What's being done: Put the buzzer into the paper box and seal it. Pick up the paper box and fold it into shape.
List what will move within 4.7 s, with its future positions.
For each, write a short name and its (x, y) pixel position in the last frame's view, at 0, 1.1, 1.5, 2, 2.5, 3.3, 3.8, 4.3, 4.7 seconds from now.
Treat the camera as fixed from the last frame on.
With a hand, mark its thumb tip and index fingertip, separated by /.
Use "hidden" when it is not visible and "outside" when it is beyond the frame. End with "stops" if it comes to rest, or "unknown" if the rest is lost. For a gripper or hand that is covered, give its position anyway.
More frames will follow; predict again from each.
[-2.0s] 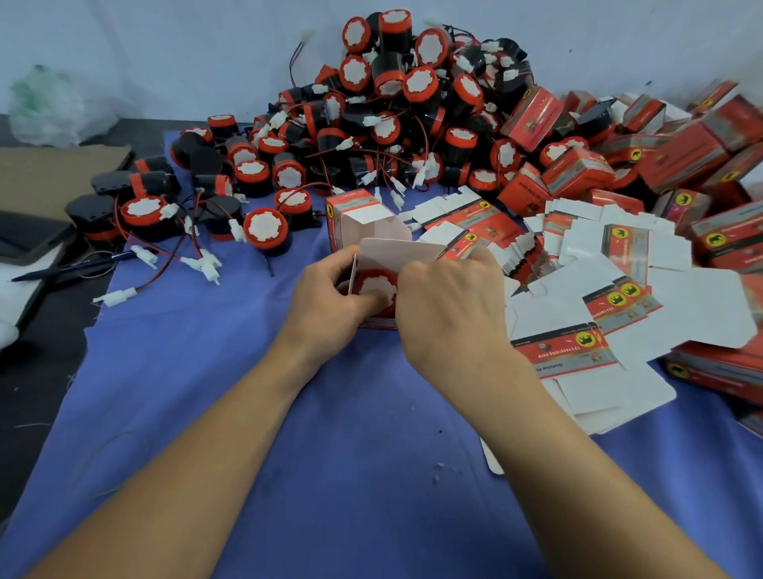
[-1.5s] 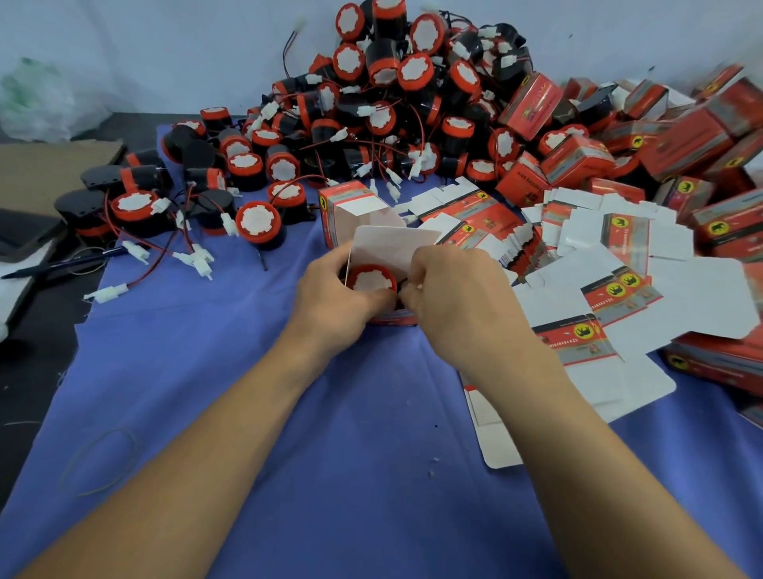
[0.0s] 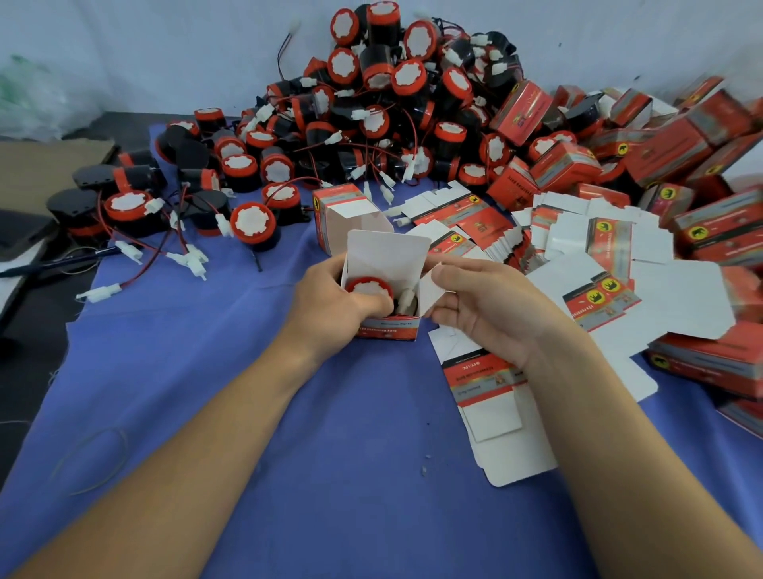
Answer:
red paper box: (386, 298) (392, 313) (389, 312) (390, 318) (392, 318) (394, 310) hidden hidden hidden
red paper box: (489, 376) (489, 376) (489, 376) (489, 376) (489, 376) (489, 376) (489, 376) (515, 364) (444, 337)
left hand: (392, 301)/(391, 271) (374, 290)/(389, 275) (377, 324)/(392, 287) (376, 312)/(388, 286) (376, 307)/(389, 289) (410, 344)/(412, 282) (392, 316)/(395, 260) (381, 318)/(402, 293) (416, 317)/(418, 296)
right hand: (428, 276)/(409, 268) (423, 299)/(389, 280) (398, 331)/(388, 284) (400, 314)/(386, 289) (412, 304)/(391, 287) (399, 334)/(422, 317) (505, 249)/(526, 226) (455, 326)/(452, 300) (441, 259)/(426, 256)

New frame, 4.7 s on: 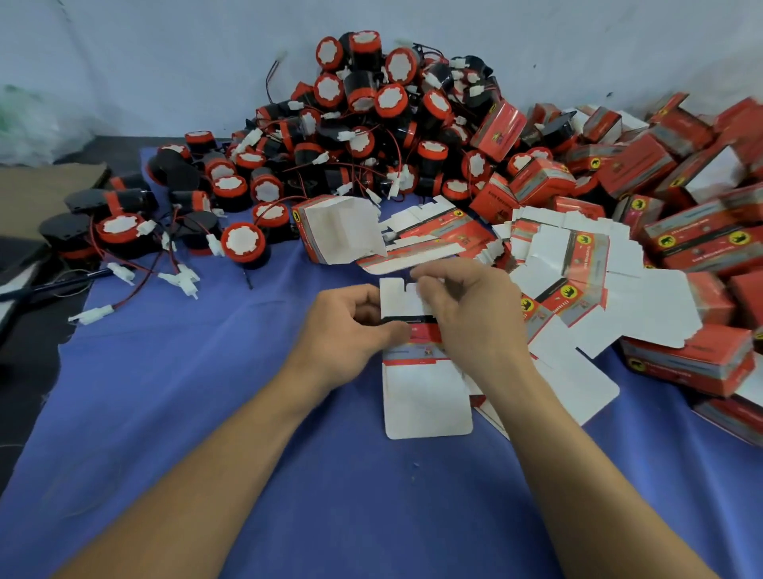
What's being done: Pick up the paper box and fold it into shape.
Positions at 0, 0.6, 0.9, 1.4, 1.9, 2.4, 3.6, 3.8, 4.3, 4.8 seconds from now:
red paper box: (420, 349) (361, 318) (351, 333) (357, 345) (357, 353) (355, 325) (326, 316) (327, 332) (361, 314) (348, 347)
left hand: (403, 330)/(404, 310) (321, 266)/(339, 274) (332, 265)/(347, 287) (343, 266)/(357, 299) (346, 263)/(370, 287) (319, 233)/(321, 281) (309, 238)/(325, 212) (300, 247)/(293, 214) (333, 242)/(323, 207) (344, 261)/(347, 224)
right hand: (424, 273)/(410, 271) (413, 296)/(423, 250) (410, 306)/(415, 279) (381, 315)/(378, 289) (362, 303)/(375, 292) (357, 311)/(358, 286) (372, 300)/(383, 291) (356, 301)/(381, 258) (394, 269)/(403, 229) (363, 348)/(342, 272)

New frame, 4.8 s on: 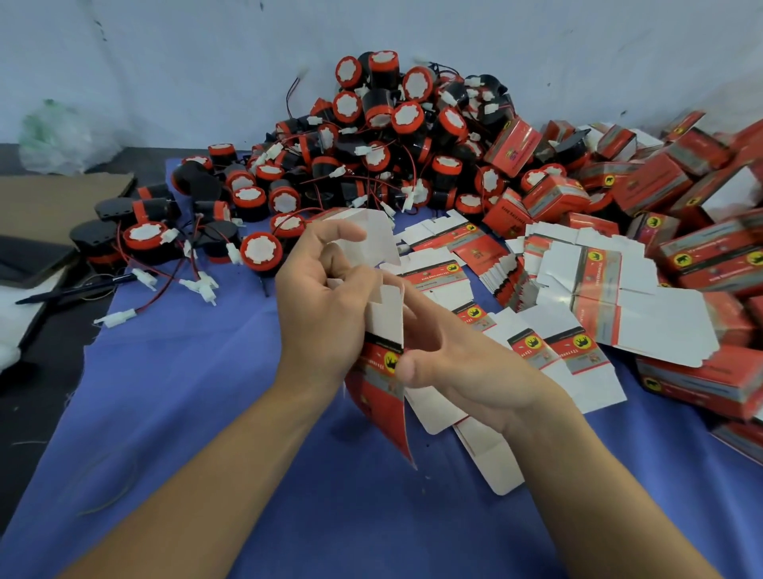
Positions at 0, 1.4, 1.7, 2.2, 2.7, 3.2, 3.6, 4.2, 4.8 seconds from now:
red paper box: (379, 358) (399, 309) (403, 311) (413, 315) (409, 328) (415, 324) (391, 359) (391, 316) (333, 302)
left hand: (361, 273)/(365, 237) (388, 283)/(399, 253) (389, 298)/(410, 264) (391, 267)/(412, 253) (388, 305)/(422, 303) (404, 290)/(416, 261) (370, 288)/(392, 279) (371, 287)/(387, 288) (294, 303)/(313, 260)
right hand: (379, 358)/(358, 283) (424, 275)/(404, 278) (422, 306)/(409, 267) (431, 285)/(416, 277) (432, 291)/(420, 283) (418, 298)/(409, 281) (391, 356)/(377, 287) (383, 352)/(372, 296) (396, 335)/(384, 309)

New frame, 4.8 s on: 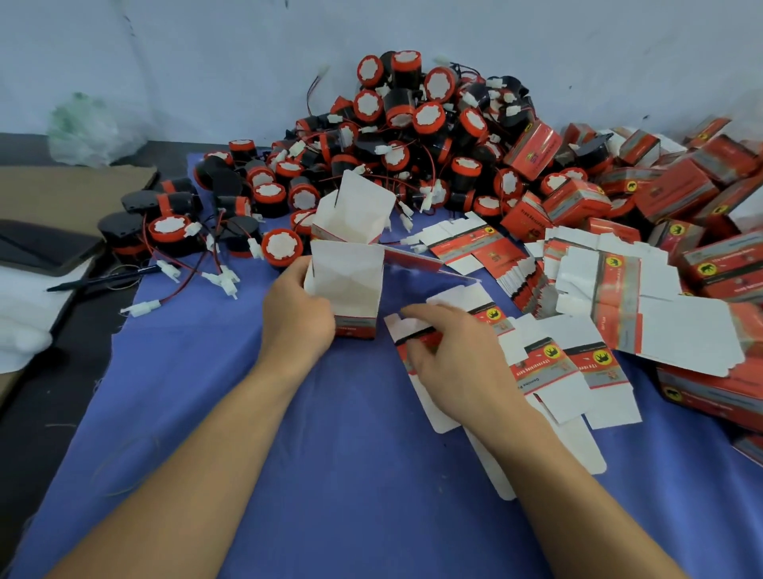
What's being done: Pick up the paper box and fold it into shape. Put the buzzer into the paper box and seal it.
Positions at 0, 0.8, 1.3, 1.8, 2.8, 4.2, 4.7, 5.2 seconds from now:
red paper box: (348, 298) (326, 306) (336, 299) (357, 306) (370, 305) (378, 307) stops
red and black buzzer: (281, 248) (273, 195) (269, 166) (377, 254) (357, 309) (365, 312) stops
left hand: (310, 298)/(329, 256) (290, 292)/(294, 281) (298, 306)/(312, 292) (329, 273)/(338, 286) (365, 304)/(369, 268) (365, 298)/(337, 251) (400, 302)/(368, 273) (388, 302)/(369, 285)
right hand: (410, 333)/(399, 307) (267, 254)/(272, 247) (278, 184)/(285, 145) (369, 277)/(369, 222) (446, 284)/(464, 247) (403, 334)/(378, 331) (414, 300)/(413, 292) (395, 298)/(391, 304)

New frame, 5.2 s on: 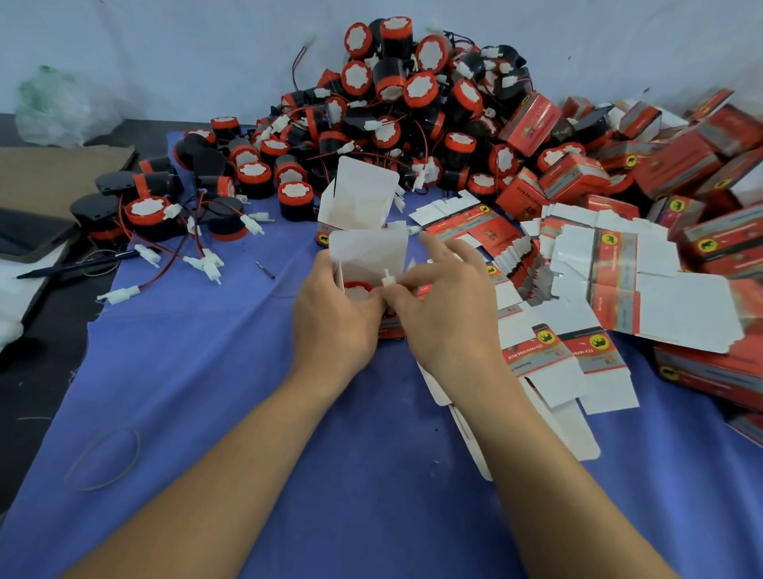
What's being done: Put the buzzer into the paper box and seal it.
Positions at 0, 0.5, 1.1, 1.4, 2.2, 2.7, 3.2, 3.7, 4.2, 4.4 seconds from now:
red paper box: (372, 289) (370, 288) (376, 293) (376, 300) (378, 314) (380, 317) (381, 317) (376, 321) stops
left hand: (382, 285)/(362, 268) (384, 280)/(357, 264) (386, 282)/(371, 259) (365, 284)/(384, 264) (366, 334)/(376, 301) (375, 318)/(376, 296) (380, 314)/(382, 284) (359, 292)/(375, 286) (361, 310)/(374, 295) (362, 314)/(376, 300)
right hand: (389, 281)/(385, 287) (408, 298)/(400, 311) (395, 295)/(390, 270) (396, 291)/(394, 266) (390, 325)/(373, 287) (396, 303)/(371, 288) (404, 288)/(384, 281) (394, 300)/(380, 288) (383, 308)/(387, 314) (387, 314)/(384, 314)

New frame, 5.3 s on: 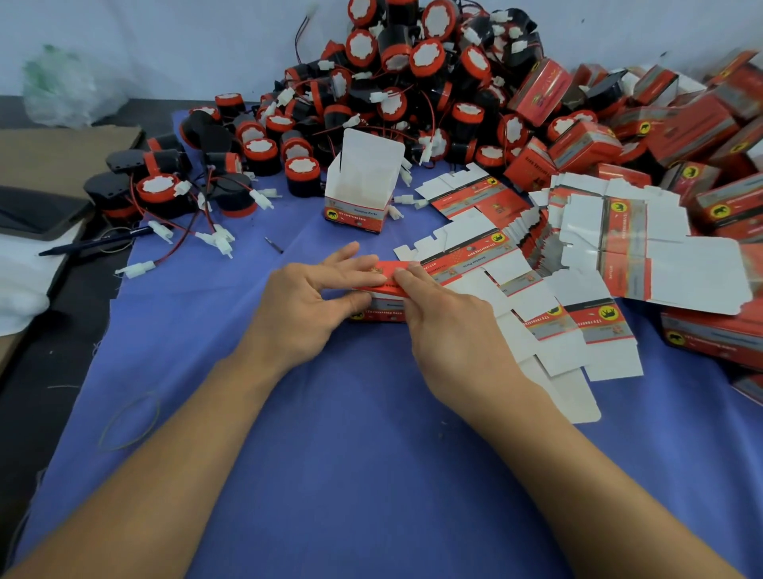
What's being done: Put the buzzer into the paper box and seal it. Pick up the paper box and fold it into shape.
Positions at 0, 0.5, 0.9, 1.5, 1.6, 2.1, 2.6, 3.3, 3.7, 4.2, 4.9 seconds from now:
red paper box: (384, 293) (385, 288) (386, 289) (377, 280) (380, 280) (383, 280) (567, 132) hidden hidden hidden hidden
flat red and white box blank: (463, 258) (463, 258) (463, 258) (463, 258) (463, 258) (463, 258) (463, 258) (429, 292) (412, 300) (407, 268) (440, 225)
left hand: (366, 297)/(383, 271) (355, 308)/(381, 268) (365, 304)/(381, 273) (345, 261)/(361, 249) (346, 263)/(360, 250) (362, 263)/(357, 232) (358, 256)/(369, 235) (391, 284)/(390, 253) (375, 278)/(372, 251) (363, 259)/(378, 202) (380, 259)/(403, 237)
right hand: (410, 305)/(397, 281) (413, 296)/(402, 272) (416, 311)/(403, 239) (395, 277)/(404, 275) (410, 264)/(409, 273) (404, 269)/(408, 252) (577, 150)/(543, 154) (427, 276)/(459, 265) (407, 284)/(415, 251) (375, 304)/(396, 231) (410, 276)/(452, 244)

